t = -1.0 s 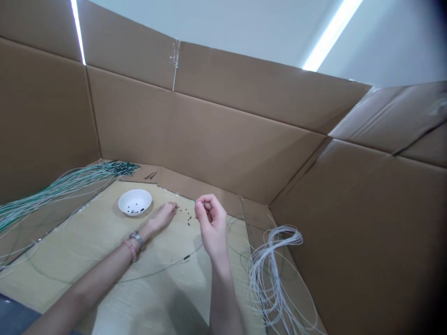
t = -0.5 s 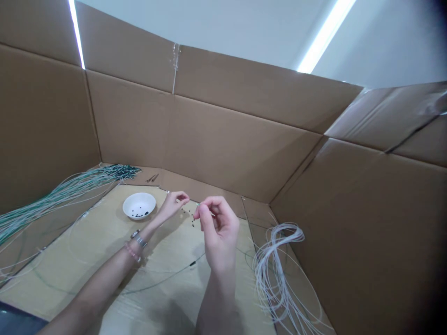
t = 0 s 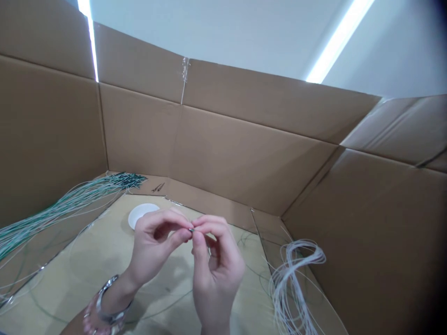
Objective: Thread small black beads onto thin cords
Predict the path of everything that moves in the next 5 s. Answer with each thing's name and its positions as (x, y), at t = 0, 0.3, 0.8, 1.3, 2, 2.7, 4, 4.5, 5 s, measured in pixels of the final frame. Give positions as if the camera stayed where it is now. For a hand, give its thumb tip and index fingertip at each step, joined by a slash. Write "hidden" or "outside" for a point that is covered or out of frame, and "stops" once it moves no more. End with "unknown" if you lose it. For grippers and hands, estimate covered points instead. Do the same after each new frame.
thin pale green cord with black beads: (175, 301) (176, 286) (176, 283) (177, 282) (175, 285) (174, 284) (180, 288) (179, 286) (176, 284)
small black bead: hidden hidden hidden hidden hidden hidden (189, 214) (189, 223) (188, 227)
left hand: (191, 229)/(192, 230) (191, 224)/(190, 228) (195, 225)/(193, 227) (197, 228)/(196, 227) (172, 201)/(173, 203) (155, 215)/(153, 213) (190, 210)/(189, 213) (192, 223)/(187, 222) (191, 228)/(186, 226)
right hand: (198, 232)/(193, 239) (194, 228)/(190, 231) (203, 228)/(198, 232) (204, 235)/(202, 234) (216, 231)/(214, 231) (226, 227)/(226, 229) (205, 227)/(202, 226) (199, 231)/(197, 231) (197, 234)/(194, 232)

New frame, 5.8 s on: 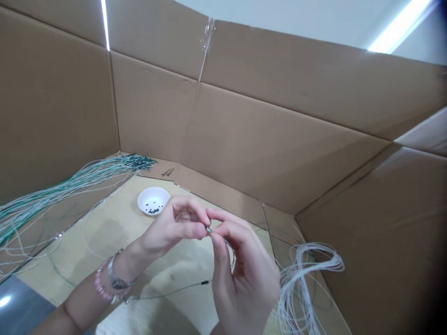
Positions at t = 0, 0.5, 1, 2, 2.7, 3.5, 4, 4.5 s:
thin pale green cord with black beads: (183, 288) (184, 288) (181, 280) (179, 280) (179, 281) (179, 284) (178, 289) (179, 293)
small black bead: (207, 229) (209, 226) (201, 221) (203, 220) (205, 216) (206, 220) (204, 215) hidden
left hand: (210, 230)/(205, 224) (212, 225)/(206, 226) (202, 216)/(193, 228) (207, 221)/(199, 222) (204, 211)/(204, 215) (207, 218)/(211, 219) (203, 213)/(205, 215) (190, 216)/(197, 221)
right hand: (218, 230)/(209, 237) (213, 229)/(208, 231) (211, 228)/(206, 229) (206, 223)/(204, 225) (206, 225)/(207, 220) (209, 227)/(206, 223) (206, 222)/(202, 223) (200, 216)/(195, 213)

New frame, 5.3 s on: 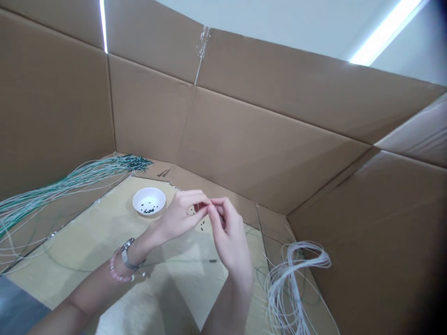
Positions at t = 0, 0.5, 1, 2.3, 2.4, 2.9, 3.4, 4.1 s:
thin pale green cord with black beads: (189, 262) (192, 279) (194, 278) (180, 270) (180, 270) (180, 271) (180, 275) (180, 275)
left hand: (211, 206)/(212, 212) (191, 208)/(190, 203) unknown
right hand: (210, 205)/(206, 205) (234, 205)/(227, 210) (232, 208)/(227, 216) (199, 218)/(195, 223) (198, 215)/(192, 222) (211, 216)/(207, 218) (207, 225)/(206, 223) (205, 227)/(204, 224)

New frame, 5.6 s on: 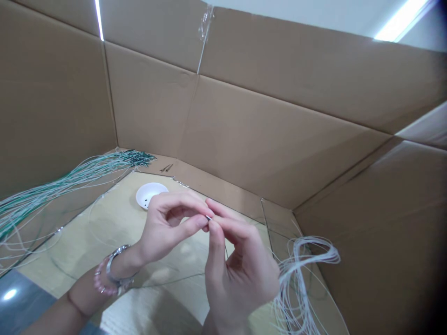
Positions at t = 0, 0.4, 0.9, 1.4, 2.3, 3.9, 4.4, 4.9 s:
thin pale green cord with black beads: (183, 278) (185, 285) (185, 285) (185, 286) (190, 286) (205, 292) (194, 287) (188, 282)
left hand: (209, 216)/(216, 217) (207, 213)/(214, 215) (208, 215)/(215, 215) (208, 215)/(217, 215) (187, 189)/(190, 193) (219, 204)/(215, 204) (219, 220)/(210, 219) (214, 225)/(211, 224)
right hand: (211, 224)/(210, 222) (215, 223)/(212, 226) (215, 224)/(212, 228) (216, 223)/(213, 227) (207, 239)/(205, 229) (244, 213)/(240, 215) (218, 231)/(218, 231) (214, 235)/(212, 236)

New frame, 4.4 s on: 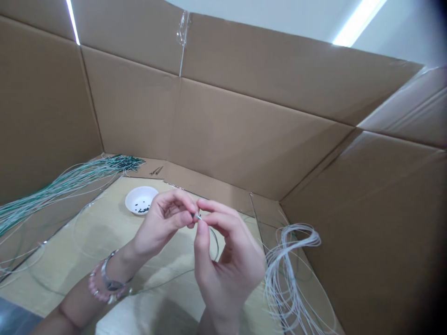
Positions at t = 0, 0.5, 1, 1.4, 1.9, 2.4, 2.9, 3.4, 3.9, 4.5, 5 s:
thin pale green cord with black beads: (176, 276) (171, 273) (172, 272) (170, 271) (171, 272) (171, 273) (170, 271) (171, 271) (171, 273) (169, 267) (165, 265)
small black bead: (196, 217) (193, 219) (193, 220) (193, 220) (193, 220) (197, 221) (197, 220) (198, 222) (199, 224) (192, 216) (187, 221)
left hand: (198, 213)/(192, 214) (195, 218)/(193, 218) (196, 221)/(195, 218) (192, 216)/(194, 215) (193, 215)/(196, 215) (198, 217)/(202, 217) (198, 216)/(201, 215) (199, 219)/(203, 219) (199, 222)/(205, 222) (195, 212)/(192, 215) (189, 217)/(187, 219)
right hand: (200, 224)/(197, 223) (196, 228)/(192, 228) (197, 226)/(193, 225) (196, 226)/(193, 226) (200, 227)/(194, 227) (203, 226)/(197, 227) (203, 227)/(197, 225) (206, 226)/(198, 230) (206, 227)/(197, 232) (196, 221)/(195, 222) (192, 227)/(184, 226)

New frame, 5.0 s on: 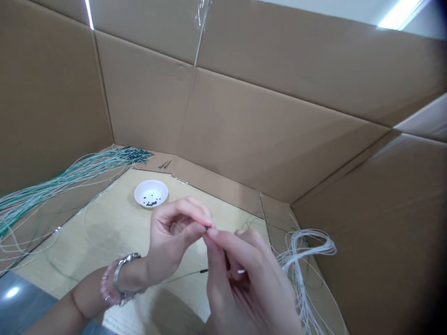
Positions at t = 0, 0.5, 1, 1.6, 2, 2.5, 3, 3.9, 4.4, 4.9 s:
thin pale green cord with black beads: (183, 276) (180, 273) (177, 271) (174, 269) (179, 276) (183, 281) stops
small black bead: (207, 228) (205, 223) (204, 224) (203, 223) (207, 219) (212, 229) (214, 229) (216, 227) (213, 219) (212, 220)
left hand: (209, 223)/(208, 226) (205, 218)/(204, 220) (205, 219)/(205, 223) (203, 218)/(204, 221) (210, 214)/(208, 216) (208, 222)/(213, 224) (214, 223)/(217, 225) (219, 222)/(222, 224) (213, 218)/(214, 219) (215, 220)/(216, 221)
right hand: (211, 234)/(205, 234) (205, 228)/(202, 225) (211, 226)/(203, 225) (207, 227)/(201, 226) (250, 241)/(240, 246) (227, 230)/(217, 234) (220, 233)/(213, 232) (221, 229)/(218, 230) (218, 226)/(218, 232) (215, 226)/(216, 230)

